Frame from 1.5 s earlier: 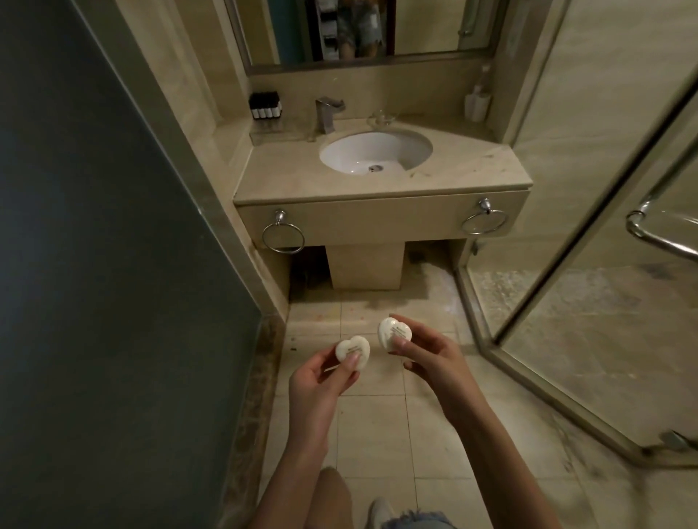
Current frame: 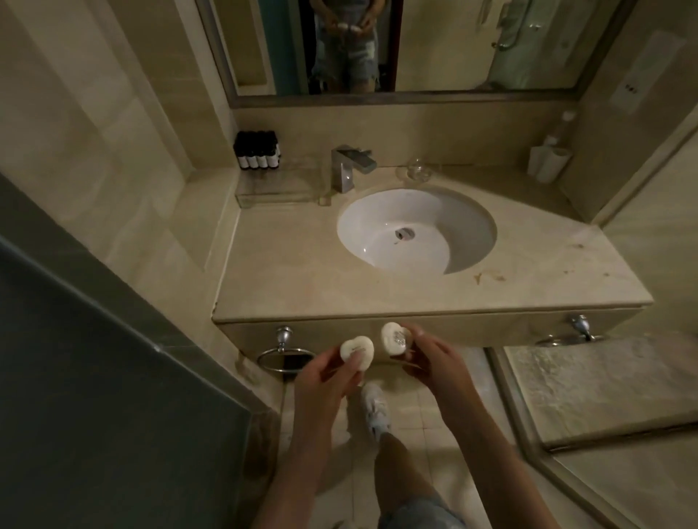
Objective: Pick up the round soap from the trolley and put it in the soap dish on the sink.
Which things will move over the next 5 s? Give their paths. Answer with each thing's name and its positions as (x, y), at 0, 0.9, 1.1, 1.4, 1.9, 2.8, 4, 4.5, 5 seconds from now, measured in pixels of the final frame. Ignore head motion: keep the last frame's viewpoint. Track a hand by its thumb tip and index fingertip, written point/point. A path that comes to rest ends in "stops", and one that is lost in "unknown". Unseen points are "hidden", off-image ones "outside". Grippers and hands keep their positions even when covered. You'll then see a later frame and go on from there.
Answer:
white heart-shaped soap: (357, 351) (416, 172) (421, 162) (421, 159) (420, 149) (415, 157) stops
white heart-shaped soap: (395, 339) (440, 164) (442, 157) (440, 153) (436, 147) (433, 150) (428, 162) stops
left hand: (364, 355)/(358, 346) (421, 172)/(416, 171) (425, 162)/(421, 162) (426, 158)/(420, 160) (423, 149)/(416, 146) (419, 157)/(413, 155) (420, 160)/(414, 156) (419, 161)/(412, 155) (417, 155)/(415, 146)
right hand: (411, 333)/(396, 332) (441, 164)/(437, 161) (442, 158)/(439, 155) (440, 155)/(438, 152) (435, 149)/(435, 147) (432, 155)/(435, 149) (430, 162)/(432, 162) (430, 163)/(431, 162) (440, 151)/(442, 153)

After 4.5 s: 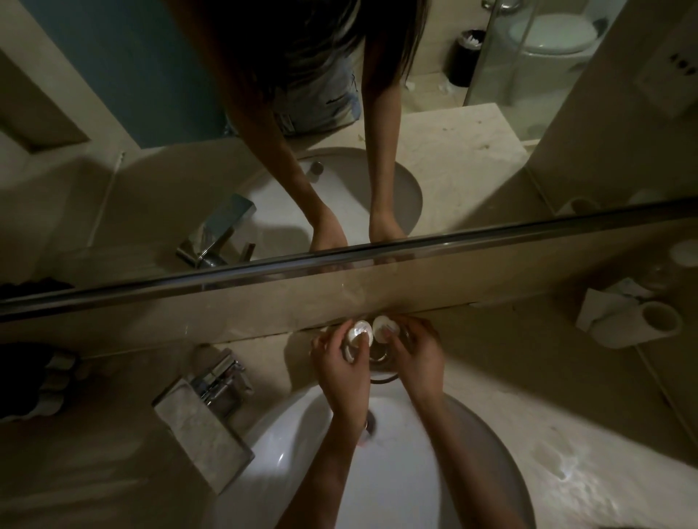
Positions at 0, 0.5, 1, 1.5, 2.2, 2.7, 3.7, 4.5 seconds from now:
left hand: (367, 336)/(351, 319) (355, 366)/(348, 348) (347, 513)/(346, 497) outside outside unknown
right hand: (388, 330)/(392, 321) (405, 350)/(410, 338) (427, 475)/(428, 454) outside outside unknown

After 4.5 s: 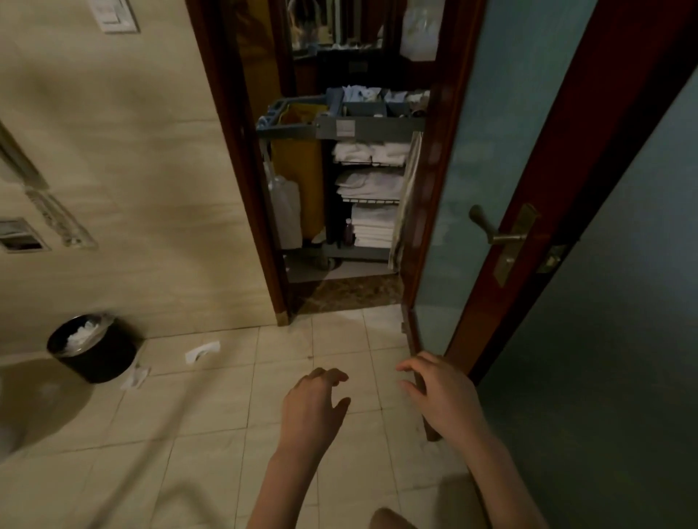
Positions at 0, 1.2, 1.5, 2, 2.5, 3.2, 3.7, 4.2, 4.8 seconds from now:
left hand: (352, 388)/(351, 364) (358, 223)/(355, 215) (347, 215)/(346, 208) (312, 169)/(315, 164) (303, 160)/(306, 158) (327, 132)/(329, 130) (346, 113)/(348, 108) (366, 120)/(364, 119) (370, 119)/(366, 120)
right hand: (397, 376)/(392, 363) (373, 218)/(371, 214) (360, 214)/(357, 211) (322, 161)/(322, 161) (315, 160)/(315, 162) (337, 129)/(336, 128) (365, 116)/(364, 114) (371, 121)/(370, 117) (371, 117)/(370, 113)

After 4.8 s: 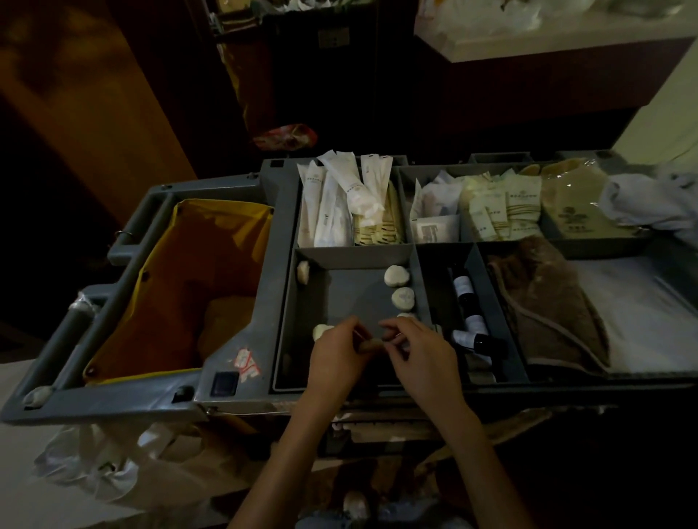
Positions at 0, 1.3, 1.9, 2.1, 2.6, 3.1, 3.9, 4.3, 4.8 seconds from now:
round white soap: (323, 333) (346, 314) (342, 311) (341, 312) (344, 311) (350, 315) (408, 355) (479, 483) outside
round white soap: (404, 298) (391, 300) (364, 293) (363, 289) (371, 281) (372, 286) (476, 369) outside outside
left hand: (378, 339)/(365, 336) (348, 312)/(343, 301) (344, 309)/(338, 299) (345, 310)/(340, 301) (350, 312)/(345, 300) (358, 316)/(357, 310) (411, 354)/(415, 350) (478, 494)/(495, 476) outside
right hand: (383, 341)/(379, 322) (390, 301)/(393, 278) (361, 304)/(363, 272) (364, 297)/(362, 275) (370, 288)/(370, 273) (369, 292)/(368, 278) (463, 363)/(470, 350) outside outside

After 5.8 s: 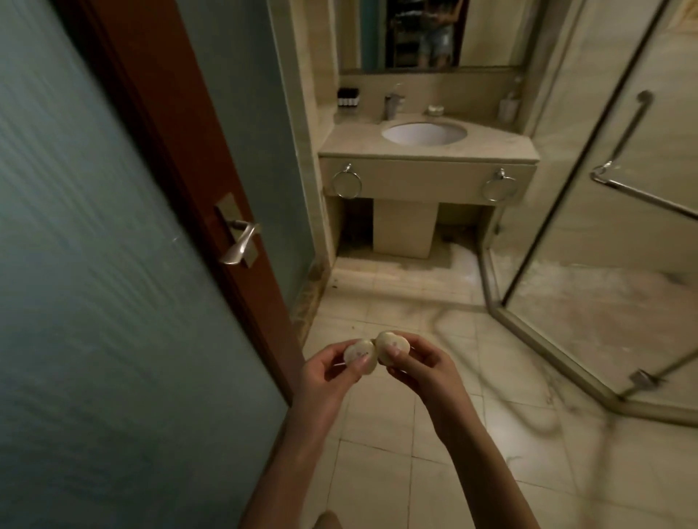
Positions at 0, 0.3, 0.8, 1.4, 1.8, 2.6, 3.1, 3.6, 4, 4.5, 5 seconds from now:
round white soap: (360, 356) (365, 311) (360, 214) (383, 201) (405, 169) (437, 138) (429, 127) (417, 99) (424, 105) (437, 92) (442, 92)
round white soap: (393, 348) (397, 314) (380, 210) (401, 195) (422, 169) (451, 134) (443, 128) (427, 100) (434, 100) (446, 85) (451, 91)
left hand: (373, 359)/(366, 343) (375, 314)/(370, 301) (365, 212)/(361, 208) (387, 201)/(385, 195) (409, 170)/(408, 164) (440, 138)/(439, 132) (432, 127)/(430, 123) (419, 99)/(417, 96) (427, 104)/(425, 103) (438, 91)/(437, 90) (443, 91)/(441, 92)
right hand: (387, 348)/(380, 336) (391, 314)/(389, 304) (374, 209)/(376, 204) (396, 193)/(399, 191) (418, 167)/(420, 164) (448, 133)/(448, 130) (440, 127)/(439, 126) (425, 99)/(424, 100) (432, 99)/(433, 100) (444, 84)/(444, 85) (449, 90)/(449, 91)

